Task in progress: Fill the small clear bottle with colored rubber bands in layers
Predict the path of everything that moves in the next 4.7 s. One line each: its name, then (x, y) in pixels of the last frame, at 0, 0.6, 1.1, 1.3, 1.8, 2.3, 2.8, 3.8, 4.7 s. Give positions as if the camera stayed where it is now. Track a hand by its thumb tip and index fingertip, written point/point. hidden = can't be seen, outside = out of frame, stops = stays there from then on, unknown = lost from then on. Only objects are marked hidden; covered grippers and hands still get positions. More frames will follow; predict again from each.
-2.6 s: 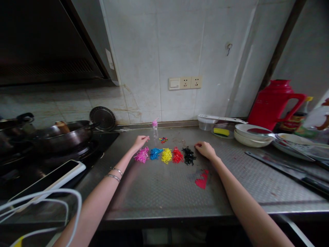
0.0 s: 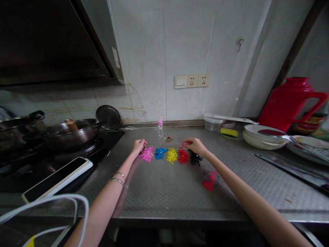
left hand: (145, 140)/(147, 144) (145, 140)/(147, 144) (156, 142)/(156, 143) (163, 141)/(164, 142) (166, 141)/(167, 142) (176, 144)/(177, 145) (167, 142)/(168, 139) (142, 142)/(144, 140) (142, 142)/(145, 141)
right hand: (186, 146)/(183, 143) (191, 146)/(188, 145) (201, 146)/(197, 145) (201, 145)/(197, 145) (201, 145)/(197, 145) (201, 146)/(196, 146) (201, 146)/(196, 146) (187, 144)/(184, 142) (173, 138)/(171, 138)

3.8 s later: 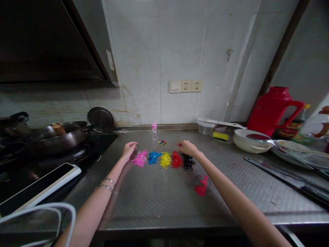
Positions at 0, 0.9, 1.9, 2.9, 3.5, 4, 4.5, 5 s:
black rubber band: hidden (165, 141) (178, 143) (187, 150) hidden hidden hidden hidden
left hand: (135, 146)/(138, 144) (135, 146)/(138, 145) (135, 146)/(139, 145) (147, 144)/(148, 143) (161, 145)/(162, 145) stops
right hand: (181, 148)/(178, 146) (167, 142)/(165, 142) (182, 143)/(180, 142) (191, 151)/(187, 150) stops

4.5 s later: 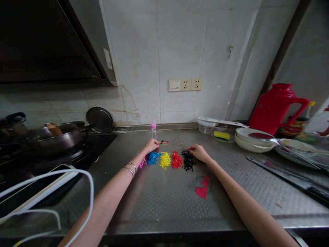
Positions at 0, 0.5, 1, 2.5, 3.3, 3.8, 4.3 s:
left hand: (159, 146)/(159, 146) (160, 144)/(160, 145) (159, 142)/(159, 143) (133, 145)/(133, 146) stops
right hand: (191, 151)/(187, 151) (191, 151)/(187, 151) (191, 151)/(187, 150) (190, 149)/(185, 146) (161, 153)/(154, 151) (159, 149)/(154, 146) (167, 144)/(166, 144)

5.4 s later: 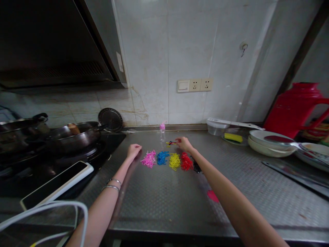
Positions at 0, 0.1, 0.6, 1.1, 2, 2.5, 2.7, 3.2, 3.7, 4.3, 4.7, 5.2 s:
yellow rubber band: hidden hidden (181, 145) (181, 147) (181, 147) (181, 147) (181, 147) (181, 147) (181, 147) (181, 147) (181, 147) (175, 150)
left hand: (141, 147)/(142, 148) (141, 147)/(142, 148) (142, 147)/(142, 148) (141, 147)/(142, 148) (157, 145)/(158, 146) (167, 147)/(167, 148) (167, 146)/(168, 148) (174, 150)/(174, 151) (160, 144)/(159, 146) (148, 145)/(148, 147) stops
right hand: (178, 143)/(175, 141) (179, 143)/(176, 140) (182, 144)/(181, 138) (188, 144)/(188, 137) (206, 148)/(204, 142) (205, 150)/(202, 144) (205, 150)/(201, 145) (205, 151)/(201, 145) (203, 150)/(199, 145) (183, 147)/(179, 142) (182, 145)/(178, 142) (178, 149)/(171, 147)

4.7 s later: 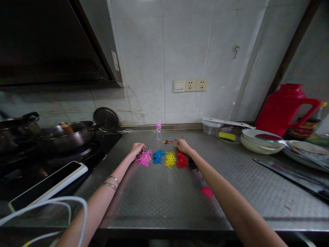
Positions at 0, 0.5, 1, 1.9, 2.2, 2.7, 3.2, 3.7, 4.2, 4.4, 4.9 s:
yellow rubber band: (176, 146) (170, 149) hidden hidden hidden hidden hidden hidden hidden hidden hidden
left hand: (144, 145)/(145, 148) (144, 145)/(145, 148) (153, 143)/(155, 142) (162, 142)/(163, 143) (162, 140)/(163, 143) (168, 151)/(170, 151) (151, 141)/(151, 142) (145, 141)/(145, 144) stops
right hand: (178, 144)/(174, 141) (174, 148)/(167, 146) (185, 147)/(180, 143) (186, 148)/(180, 146) (185, 148)/(180, 146) (186, 148)/(180, 146) (184, 147)/(179, 145) (174, 144)/(171, 143) (171, 142)/(170, 140) (173, 142)/(171, 139) (173, 149)/(168, 143)

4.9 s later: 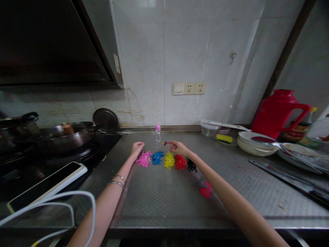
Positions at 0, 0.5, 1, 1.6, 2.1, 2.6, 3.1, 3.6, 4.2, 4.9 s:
left hand: (145, 144)/(145, 145) (145, 145)/(146, 145) (150, 142)/(149, 144) (163, 143)/(164, 145) (163, 143)/(164, 144) (171, 153)/(172, 153) (150, 141)/(150, 142) (150, 143)/(150, 143) stops
right hand: (172, 150)/(168, 144) (197, 146)/(195, 142) (198, 149)/(195, 145) (198, 150)/(195, 146) (199, 149)/(196, 146) (199, 150)/(195, 147) (195, 146)/(192, 145) (175, 144)/(172, 141) (174, 143)/(173, 145) (179, 147)/(177, 147)

